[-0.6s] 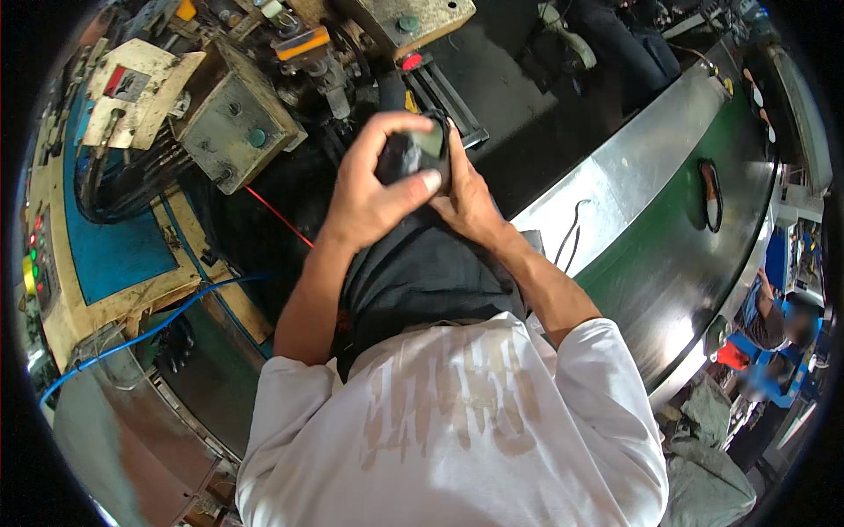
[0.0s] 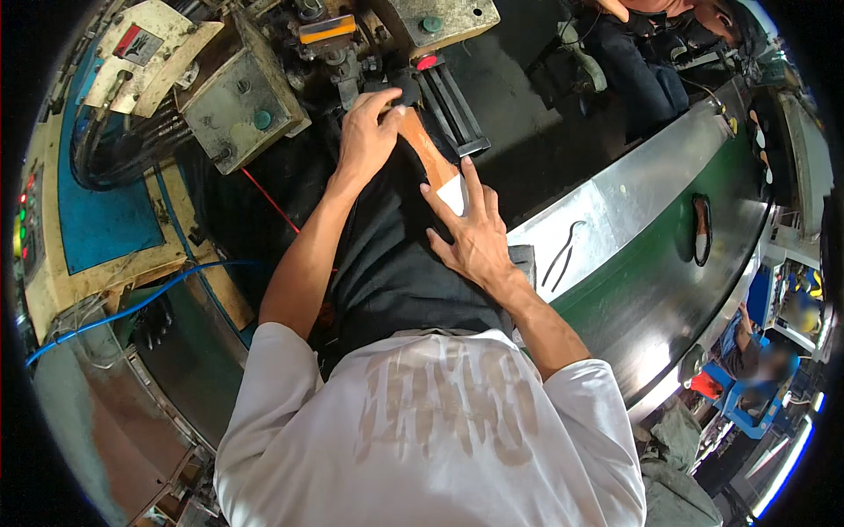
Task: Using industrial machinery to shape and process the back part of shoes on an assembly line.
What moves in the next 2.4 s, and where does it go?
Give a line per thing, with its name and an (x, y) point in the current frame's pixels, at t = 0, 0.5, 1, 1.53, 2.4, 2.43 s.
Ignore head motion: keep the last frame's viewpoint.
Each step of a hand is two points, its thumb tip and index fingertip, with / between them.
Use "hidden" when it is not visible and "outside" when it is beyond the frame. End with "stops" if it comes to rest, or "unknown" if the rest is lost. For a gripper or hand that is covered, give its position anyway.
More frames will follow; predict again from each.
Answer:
black shoe with tan and white insole: (430, 161) (437, 149) outside outside outside outside
left hand: (405, 113)/(400, 96) (392, 110)/(395, 105) (130, 124)/(124, 114) (132, 123)/(126, 111) (126, 135)/(123, 124) (126, 134)/(123, 123)
right hand: (436, 233)/(424, 190) (446, 221)/(433, 181) (326, 23)/outside (300, 45)/outside outside outside

